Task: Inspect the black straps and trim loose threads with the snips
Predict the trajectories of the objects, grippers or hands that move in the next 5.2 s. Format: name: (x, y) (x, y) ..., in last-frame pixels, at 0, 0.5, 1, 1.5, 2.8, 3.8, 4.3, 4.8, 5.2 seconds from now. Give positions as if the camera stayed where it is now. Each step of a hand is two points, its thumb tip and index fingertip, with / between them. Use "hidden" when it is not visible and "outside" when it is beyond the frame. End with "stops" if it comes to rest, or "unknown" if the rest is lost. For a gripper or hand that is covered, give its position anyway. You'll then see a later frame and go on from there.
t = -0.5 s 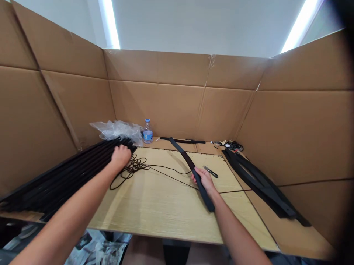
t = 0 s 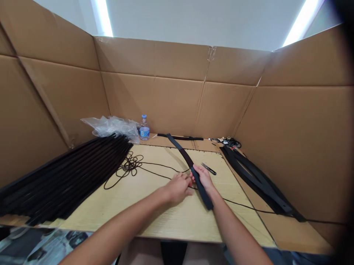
black curved strap: (191, 166) (191, 166) (190, 163) (186, 161) (175, 157) (176, 160) (178, 157) (177, 159) (177, 165)
long black cord: (129, 166) (140, 163) (133, 163) (132, 162) (131, 163) (133, 164) (134, 164) stops
left hand: (192, 189)/(192, 184) (146, 153)/(142, 155) (192, 166)/(190, 169) (185, 162)/(181, 167) (175, 159)/(171, 165) unknown
right hand: (193, 165)/(192, 172) (192, 164)/(190, 172) (192, 163)/(190, 170) (190, 160)/(187, 165) (179, 165)/(179, 160) (178, 166)/(177, 163) (181, 163)/(180, 163) (179, 166)/(180, 164) (176, 176)/(177, 169)

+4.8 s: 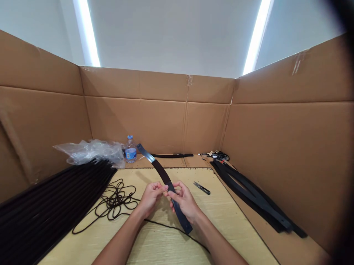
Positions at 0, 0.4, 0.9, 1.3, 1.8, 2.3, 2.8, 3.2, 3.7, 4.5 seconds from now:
black curved strap: (168, 183) (167, 190) (170, 183) (166, 179) (166, 180) (169, 180) (170, 187) (171, 183) (165, 180) (167, 180)
long black cord: (117, 198) (118, 199) (120, 200) (119, 200) (122, 202) (124, 202) (126, 203) stops
right hand: (170, 191)/(172, 188) (167, 205)/(168, 196) (169, 193)/(175, 188) (168, 194)/(170, 186) (173, 187)/(172, 191) (175, 183)/(172, 189) (168, 200)/(171, 195) (174, 183)/(173, 193) (168, 194)/(169, 189) (172, 188)/(172, 187)

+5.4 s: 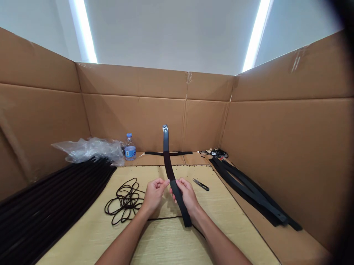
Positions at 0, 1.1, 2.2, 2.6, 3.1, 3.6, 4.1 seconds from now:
black curved strap: (171, 177) (169, 177) (169, 175) (166, 173) (167, 175) (164, 178) (168, 179)
right hand: (175, 180)/(176, 187) (174, 181)/(174, 190) (173, 181)/(173, 190) (170, 188)/(170, 184) (173, 181)/(171, 190) (169, 190)/(167, 185) (168, 190)/(173, 191)

